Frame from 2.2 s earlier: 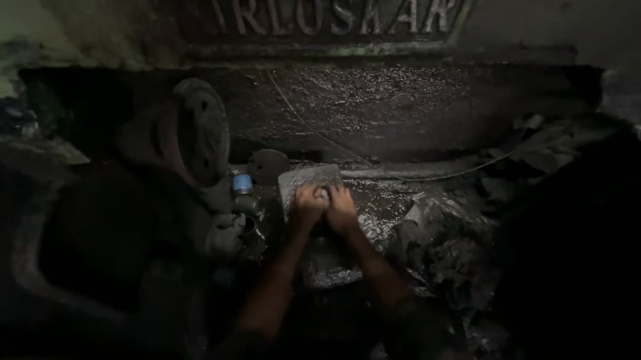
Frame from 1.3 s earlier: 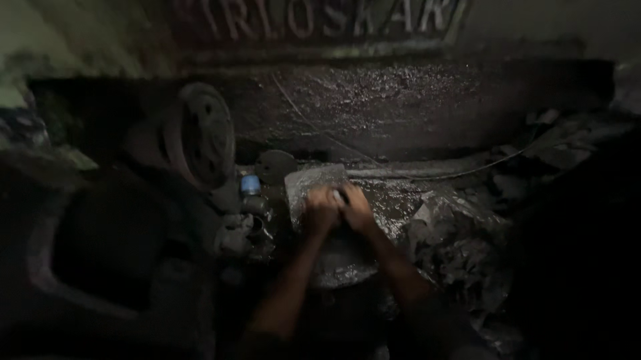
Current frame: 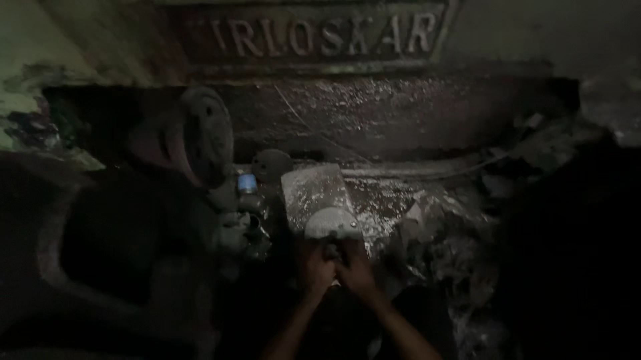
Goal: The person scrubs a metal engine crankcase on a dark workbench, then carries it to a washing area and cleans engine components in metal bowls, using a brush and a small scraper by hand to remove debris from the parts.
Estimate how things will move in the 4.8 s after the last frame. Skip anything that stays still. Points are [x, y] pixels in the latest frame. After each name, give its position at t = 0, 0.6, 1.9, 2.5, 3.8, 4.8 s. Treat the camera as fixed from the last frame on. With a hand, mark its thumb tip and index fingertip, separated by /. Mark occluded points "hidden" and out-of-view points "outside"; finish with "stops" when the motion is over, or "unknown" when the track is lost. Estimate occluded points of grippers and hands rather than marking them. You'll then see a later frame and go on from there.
metal engine cylinder block with round bore: [334, 255] [336, 230] [330, 236] [337, 253] [337, 210] [335, 207]
left hand: [333, 242]/[335, 234] [334, 218]/[334, 216] [332, 227]/[335, 230] [335, 237]/[335, 227] [338, 197]/[337, 191] [335, 197]/[337, 190]
right hand: [330, 247]/[331, 233] [336, 227]/[336, 219] [326, 233]/[330, 223] [331, 242]/[338, 232] [335, 208]/[334, 192] [332, 204]/[334, 188]

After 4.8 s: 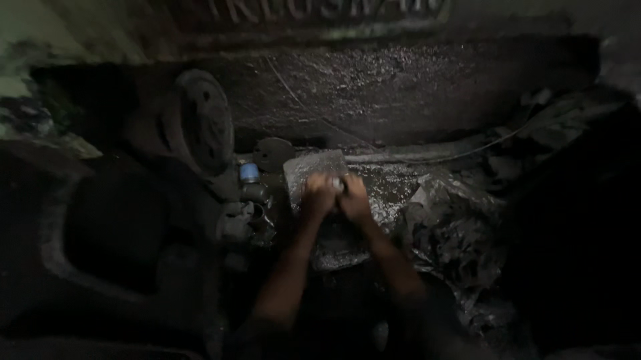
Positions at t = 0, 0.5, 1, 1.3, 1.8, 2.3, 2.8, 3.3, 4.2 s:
metal engine cylinder block with round bore: [337, 192] [335, 196] [334, 193] [340, 215] [336, 217] [335, 213] [338, 212] [338, 211] [340, 241]
left hand: [336, 181]/[338, 175] [341, 192]/[337, 181] [334, 188]/[333, 181] [339, 204]/[336, 193] [333, 203]/[331, 201] [333, 204]/[330, 204] [337, 195]/[333, 186] [337, 204]/[333, 193] [339, 235]/[341, 225]
right hand: [334, 189]/[334, 173] [331, 192]/[333, 178] [332, 192]/[330, 175] [342, 213]/[345, 196] [334, 211]/[335, 197] [336, 210]/[339, 198] [336, 209]/[339, 194] [334, 205]/[338, 208] [336, 238]/[342, 225]

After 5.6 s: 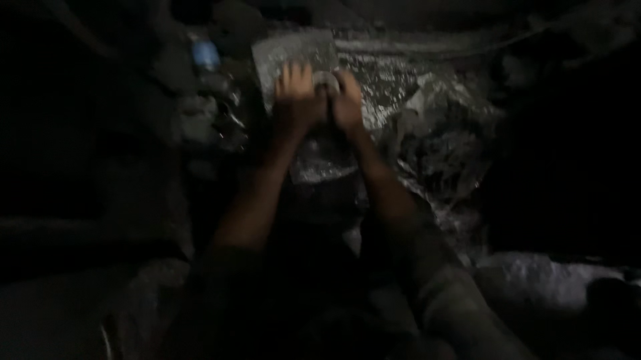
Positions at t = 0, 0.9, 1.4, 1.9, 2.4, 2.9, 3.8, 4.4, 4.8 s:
metal engine cylinder block with round bore: [324, 93] [328, 85] [320, 80] [320, 82] [319, 81] [317, 81] [320, 89] [317, 91] [325, 93]
left hand: [322, 88]/[310, 69] [331, 86]/[317, 61] [320, 72]/[310, 60] [325, 74]/[311, 54] [322, 78]/[308, 65] [317, 81]/[302, 59] [316, 87]/[300, 65] [312, 80]/[299, 67] [327, 79]/[309, 61]
right hand: [326, 76]/[326, 56] [327, 73]/[329, 56] [320, 63]/[320, 49] [322, 73]/[327, 60] [320, 74]/[327, 56] [317, 79]/[326, 61] [320, 80]/[321, 67] [315, 84]/[314, 69] [324, 80]/[333, 57]

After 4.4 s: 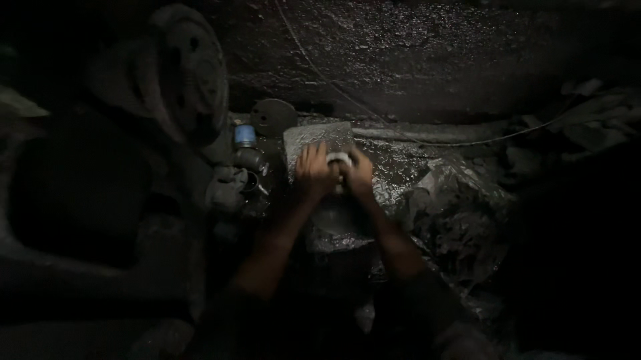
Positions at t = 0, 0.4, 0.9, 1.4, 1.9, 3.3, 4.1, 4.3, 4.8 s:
metal engine cylinder block with round bore: [338, 169] [344, 172] [345, 211] [344, 213] [353, 240] hidden hidden hidden hidden
metal engine cylinder head with valve stems: hidden hidden hidden hidden hidden [345, 214] [329, 217] stops
left hand: [334, 161]/[323, 149] [347, 160]/[332, 145] [338, 246]/[332, 198] [301, 239]/[317, 226] [324, 264]/[337, 240] [374, 359]/[360, 355] [322, 207]/[317, 185] [317, 189]/[321, 178] [319, 179]/[317, 173]
right hand: [336, 164]/[336, 152] [344, 161]/[353, 143] [351, 198]/[356, 176] [360, 303]/[359, 277] [332, 339]/[333, 333] [336, 224]/[344, 211] [355, 216]/[370, 197] [342, 197]/[347, 179] [346, 185]/[349, 173]

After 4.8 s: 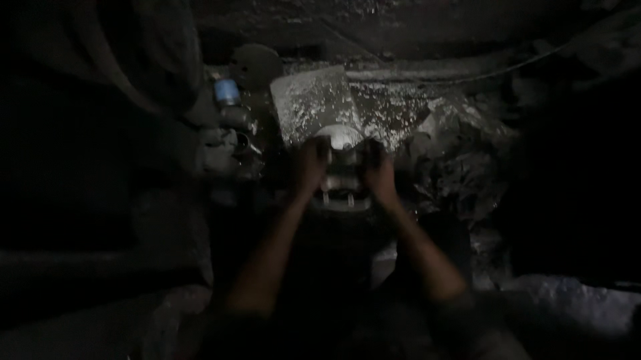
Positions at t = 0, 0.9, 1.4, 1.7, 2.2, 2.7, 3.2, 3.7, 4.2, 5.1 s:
metal engine cylinder head with valve stems: [344, 174] [338, 183] [336, 187] [328, 119] [326, 117] [328, 119] [335, 116] [340, 119] [347, 122] [346, 123]
left hand: [326, 130]/[323, 122] [320, 163]/[320, 143] [315, 146]/[316, 144] [309, 93]/[302, 90] [306, 89]/[303, 80] [314, 91]/[311, 85] [318, 81]/[314, 75] [324, 95]/[324, 87] [334, 92]/[331, 87] [330, 95]/[330, 87]
right hand: [358, 133]/[360, 120] [354, 153]/[353, 143] [351, 153]/[350, 146] [342, 86]/[343, 81] [341, 85]/[343, 89] [347, 86]/[347, 79] [353, 84]/[354, 77] [359, 92]/[359, 84] [366, 95]/[369, 83] [364, 96]/[366, 91]

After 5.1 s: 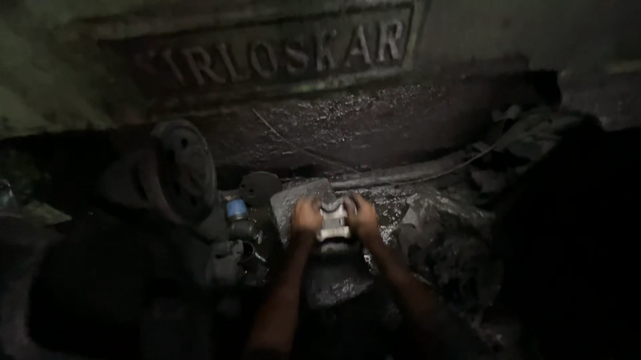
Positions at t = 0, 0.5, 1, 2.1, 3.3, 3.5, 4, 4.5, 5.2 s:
metal engine cylinder head with valve stems: [335, 223] [330, 220] [327, 217] [323, 230] [334, 286] [325, 224] [324, 224] [320, 224] [327, 270]
left hand: [318, 202]/[317, 196] [314, 196]/[317, 191] [314, 195]/[313, 192] [309, 217]/[307, 207] [315, 262]/[316, 251] [303, 212]/[305, 206] [310, 209]/[305, 203] [302, 222]/[303, 218] [310, 248]/[309, 238]
right hand: [345, 199]/[348, 195] [340, 193]/[341, 190] [337, 192]/[339, 191] [332, 203]/[335, 204] [346, 255]/[347, 242] [330, 199]/[334, 189] [334, 195]/[336, 191] [326, 205]/[332, 194] [333, 240]/[338, 232]

